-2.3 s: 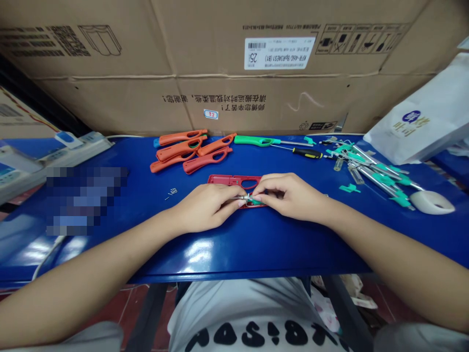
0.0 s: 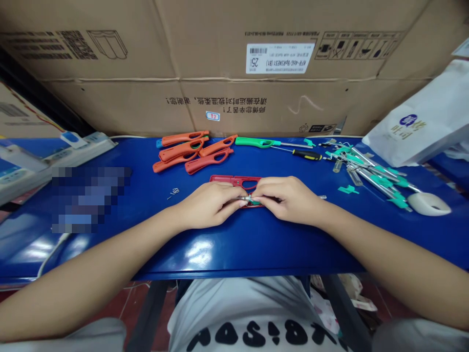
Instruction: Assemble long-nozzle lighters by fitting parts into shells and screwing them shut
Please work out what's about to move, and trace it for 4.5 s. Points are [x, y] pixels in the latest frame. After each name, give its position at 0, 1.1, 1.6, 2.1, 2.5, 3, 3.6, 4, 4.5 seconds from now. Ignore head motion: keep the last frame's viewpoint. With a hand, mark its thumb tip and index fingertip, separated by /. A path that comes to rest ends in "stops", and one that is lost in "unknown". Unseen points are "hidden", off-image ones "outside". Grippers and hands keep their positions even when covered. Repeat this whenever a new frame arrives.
clear lighter fuel tank: [240, 198] [235, 202] stops
left hand: [246, 204]/[247, 205] [236, 205]/[240, 203] [236, 206]/[239, 203] [235, 206]/[240, 204] [236, 206]/[237, 203] [235, 206]/[235, 201] [232, 207]/[243, 200] [235, 206]/[250, 204] [228, 204]/[232, 204]
right hand: [256, 198]/[253, 204] [258, 205]/[248, 196] [257, 205]/[247, 195] [262, 203]/[247, 196] [259, 219]/[239, 205] [264, 208]/[241, 195] [266, 204]/[251, 194] [266, 202]/[252, 194] [266, 188]/[257, 186]

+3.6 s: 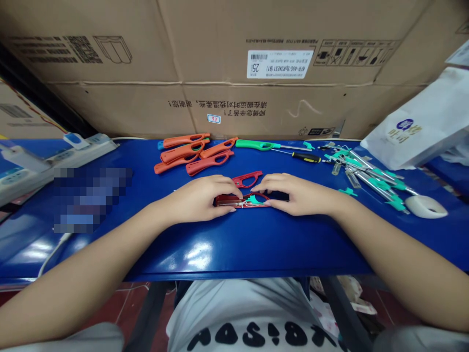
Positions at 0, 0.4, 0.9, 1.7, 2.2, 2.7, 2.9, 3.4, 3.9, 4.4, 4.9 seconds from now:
red lighter shell cover half: [242, 181] [242, 181] [242, 183] [247, 180] [247, 175] [245, 186] [243, 192] [246, 200] stops
left hand: [232, 209]/[243, 202] [235, 208]/[250, 206] [229, 205]/[232, 205] [226, 208]/[230, 207] [236, 194]/[245, 175] [237, 198]/[239, 184] [230, 204]/[235, 195] [237, 209]/[242, 200] stops
right hand: [265, 205]/[251, 196] [266, 204]/[252, 196] [266, 190]/[257, 188] [265, 191]/[267, 190] [266, 172]/[269, 175] [262, 182]/[266, 183] [267, 202]/[262, 193] [267, 208]/[261, 197] [262, 210]/[254, 197] [262, 210]/[254, 197] [261, 211]/[257, 198]

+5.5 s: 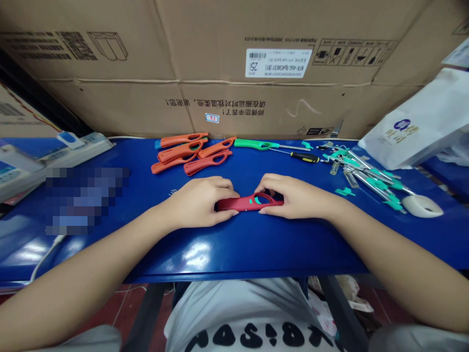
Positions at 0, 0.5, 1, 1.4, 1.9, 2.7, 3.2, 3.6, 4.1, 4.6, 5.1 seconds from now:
red lighter body with green trigger and metal nozzle: [246, 205] [246, 204] [248, 201] [248, 202] [248, 194] [251, 189] [250, 188] [250, 189] [249, 196] [248, 196] [247, 189]
red lighter shell cover half: [245, 201] [245, 201] [247, 197] [248, 197] [248, 191] [250, 185] [249, 184] [250, 186] [249, 193] [248, 194] [247, 185]
left hand: [234, 211]/[240, 202] [233, 211]/[238, 201] [238, 206]/[234, 201] [240, 207]/[233, 204] [234, 199]/[224, 199] [239, 199]/[248, 190] [239, 196]/[246, 187] [238, 174]/[239, 174] [242, 206]/[250, 195] [242, 204]/[246, 199] [236, 197]/[239, 190]
right hand: [262, 212]/[257, 199] [262, 210]/[256, 199] [262, 204]/[255, 201] [262, 204]/[255, 202] [269, 197]/[278, 199] [269, 192]/[262, 192] [267, 192]/[262, 189] [255, 204]/[250, 176] [260, 202]/[251, 196] [255, 204]/[251, 199] [268, 191]/[269, 192]

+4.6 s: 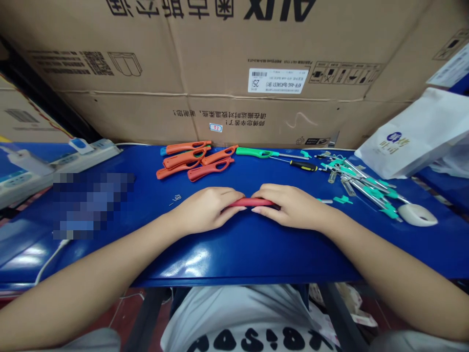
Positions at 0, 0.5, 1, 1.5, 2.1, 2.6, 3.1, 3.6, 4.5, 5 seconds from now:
red lighter body with green trigger and metal nozzle: [249, 202] [248, 195] [237, 191] [241, 192] [240, 198] [243, 198] [251, 187] [247, 198] [253, 201] [261, 207]
red lighter shell cover half: [249, 200] [248, 192] [237, 188] [241, 190] [240, 196] [244, 196] hidden hidden hidden hidden
black and yellow screwdriver: [298, 164] [298, 164] [298, 164] [298, 164] [298, 164] [298, 164] [298, 164] [298, 164] [297, 166] [238, 178]
left hand: [244, 210]/[247, 205] [238, 203]/[240, 196] [230, 199]/[229, 195] [237, 202]/[239, 197] [244, 208]/[233, 214] [240, 208]/[240, 200] [240, 199]/[239, 182] [236, 207]/[234, 198] [232, 208]/[239, 199] [250, 221]/[251, 208]
right hand: [256, 210]/[252, 205] [269, 197]/[270, 199] [274, 196]/[271, 185] [271, 192]/[269, 193] [270, 197]/[265, 196] [270, 197]/[266, 196] [280, 184]/[278, 183] [277, 198]/[287, 196] [302, 169]/[300, 164] [246, 182]/[245, 177]

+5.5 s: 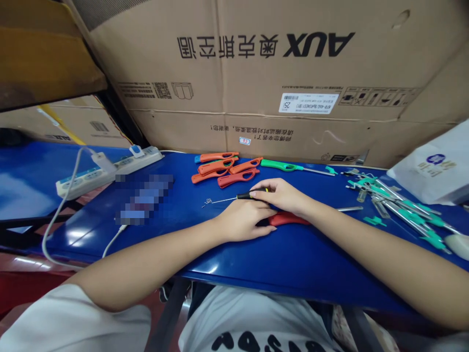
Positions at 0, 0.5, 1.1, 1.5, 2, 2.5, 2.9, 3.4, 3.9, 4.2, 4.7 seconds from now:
red lighter body with green trigger and metal nozzle: [283, 219] [283, 219] [292, 216] [292, 216] [292, 216] [292, 216] [292, 216] [292, 216] [292, 216] [291, 217] [293, 225]
black and yellow screwdriver: [245, 197] [243, 196] [303, 183] [316, 179] [314, 184] [318, 183] [318, 188] [317, 189] [323, 195] [322, 188] [325, 197]
small metal screw: hidden hidden [262, 189] [274, 192] [273, 200] [275, 200] [276, 208] [275, 209] [281, 218] [280, 213] hidden
left hand: [273, 228]/[276, 218] [272, 228]/[277, 218] [277, 206]/[280, 205] [273, 195]/[277, 194] [274, 197]/[278, 197] [277, 203]/[276, 201] [279, 212]/[278, 209] [277, 212]/[277, 211] [280, 222]/[282, 219] [278, 230]/[286, 207] [287, 245]/[296, 224]
right hand: [250, 195]/[248, 196] [248, 193]/[248, 193] [312, 174]/[315, 182] [323, 171]/[326, 182] [322, 174]/[315, 180] [327, 171]/[321, 178] [326, 174]/[325, 181] [325, 176]/[321, 182] [333, 185]/[322, 186] [326, 178]/[324, 174] [314, 197]/[319, 182]

